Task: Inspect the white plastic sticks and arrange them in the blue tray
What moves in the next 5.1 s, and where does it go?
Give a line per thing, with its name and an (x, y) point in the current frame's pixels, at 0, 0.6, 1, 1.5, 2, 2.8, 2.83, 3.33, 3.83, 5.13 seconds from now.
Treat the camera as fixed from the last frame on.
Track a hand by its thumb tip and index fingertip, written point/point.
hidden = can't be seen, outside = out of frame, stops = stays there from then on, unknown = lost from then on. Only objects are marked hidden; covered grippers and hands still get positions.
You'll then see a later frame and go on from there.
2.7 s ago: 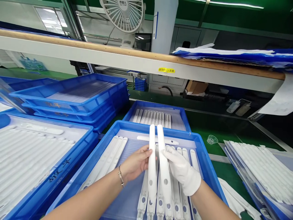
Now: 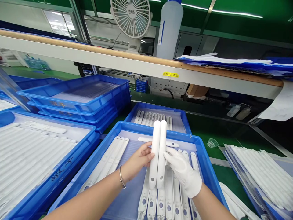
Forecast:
pair of white plastic sticks: (158, 156) (158, 166) (158, 167) (159, 165) (159, 166) (158, 171) (158, 171) (157, 162) (156, 162) (172, 178)
left hand: (155, 154)/(156, 144) (155, 153)/(156, 146) (156, 155)/(158, 147) (157, 158)/(156, 144) (160, 160)/(158, 145) (160, 159)/(152, 143) (159, 159)/(152, 143) (158, 160)/(157, 156) (158, 161)/(158, 158) (172, 188)/(171, 188)
right hand: (165, 153)/(158, 149) (163, 154)/(156, 150) (156, 164)/(152, 161) (157, 159)/(155, 153) (155, 161)/(152, 154) (157, 160)/(152, 157) (157, 160)/(152, 156) (158, 163)/(152, 154) (156, 164)/(151, 152) (195, 146)/(192, 158)

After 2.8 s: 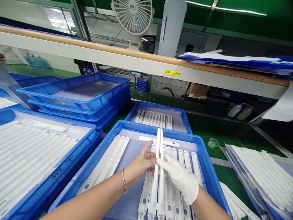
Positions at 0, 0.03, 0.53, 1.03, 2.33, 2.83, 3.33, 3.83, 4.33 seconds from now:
pair of white plastic sticks: (158, 170) (158, 170) (157, 161) (157, 162) (169, 175) (144, 157) (135, 172) (134, 174) (136, 175)
left hand: (160, 159)/(153, 142) (160, 159)/(153, 142) (159, 160)/(158, 155) (159, 161)/(159, 158) (173, 187)/(172, 188) (158, 153)/(158, 153) (146, 164)/(145, 163) (139, 164)/(136, 165) (142, 172)/(148, 160)
right hand: (158, 159)/(153, 156) (158, 160)/(153, 156) (159, 162)/(153, 153) (157, 163)/(152, 152) (197, 146)/(194, 158) (204, 143)/(193, 149) (199, 146)/(188, 149) (195, 157)/(186, 148) (190, 144)/(185, 151)

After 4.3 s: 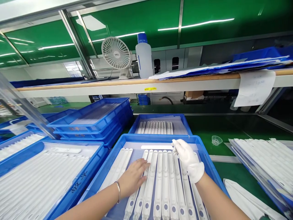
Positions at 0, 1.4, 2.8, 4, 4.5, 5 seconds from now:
pair of white plastic sticks: (142, 183) (141, 171) stops
white plastic stick: (120, 174) (118, 181) (124, 180) (162, 163) (159, 159) (160, 174)
white plastic stick: (114, 174) (111, 180) (119, 180) (157, 161) (154, 156) (155, 170)
left hand: (144, 177)/(149, 166) (118, 173)/(117, 176) (122, 177)/(124, 176) (158, 158)/(168, 168) (163, 183)/(167, 171) (159, 198)/(166, 189)
right hand: (173, 141)/(172, 149) (174, 142)/(174, 150) (165, 149)/(167, 159) (166, 148)/(165, 155) (166, 146)/(167, 140) (165, 150)/(161, 143)

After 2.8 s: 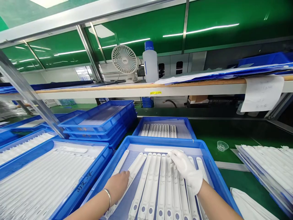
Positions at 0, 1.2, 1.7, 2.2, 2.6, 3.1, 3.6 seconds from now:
white plastic stick: (128, 182) (165, 164) (161, 160) (165, 175) (171, 165) (169, 160) (173, 164)
white plastic stick: (123, 181) (162, 165) (159, 160) (160, 175) (164, 162) (164, 160) (166, 164)
left hand: (126, 178)/(127, 178) (162, 161)/(172, 172) (167, 187)/(171, 175) (163, 202)/(170, 194) (164, 196)/(171, 188) (168, 193)/(171, 185) (167, 200)/(171, 194)
right hand: (169, 153)/(171, 162) (170, 151)/(169, 159) (170, 149)/(171, 143) (169, 153)/(165, 146) (194, 138)/(189, 136) (174, 147)/(181, 133) (187, 138)/(186, 145)

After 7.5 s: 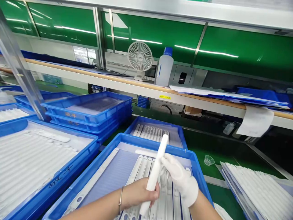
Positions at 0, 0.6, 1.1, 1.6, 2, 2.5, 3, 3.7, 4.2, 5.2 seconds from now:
white plastic stick: (155, 174) (157, 175) (155, 166) (166, 176) (172, 177) (167, 173) (169, 175) (159, 173) (152, 161) (138, 168)
left hand: (159, 192)/(158, 197) (158, 173)/(158, 176) (153, 166)/(157, 165) (159, 181)/(162, 185) (162, 188)/(163, 188) (159, 180)/(162, 181) (160, 188)/(161, 185) (158, 173)/(163, 168) (152, 164)/(154, 157) (134, 176)/(138, 166)

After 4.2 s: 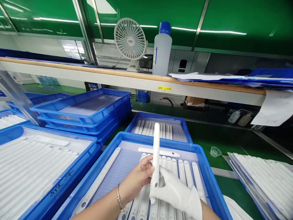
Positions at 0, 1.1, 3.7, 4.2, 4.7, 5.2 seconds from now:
white plastic stick: (156, 163) (141, 169) hidden (129, 182) stops
white plastic stick: (98, 180) (98, 180) (149, 171) (155, 173) (157, 170) (157, 171)
white plastic stick: (159, 152) (159, 152) (174, 158) (165, 176) (166, 171) (169, 174)
left hand: (156, 166)/(158, 157) (137, 179)/(141, 167) (156, 163)/(153, 160) (158, 162)/(157, 161) (159, 163)/(159, 161) (159, 163)/(161, 162)
right hand: (153, 175)/(149, 168) (167, 162)/(162, 160) (166, 160)/(166, 154) (166, 164)/(161, 157) (168, 162)/(162, 156) (171, 159)/(169, 149)

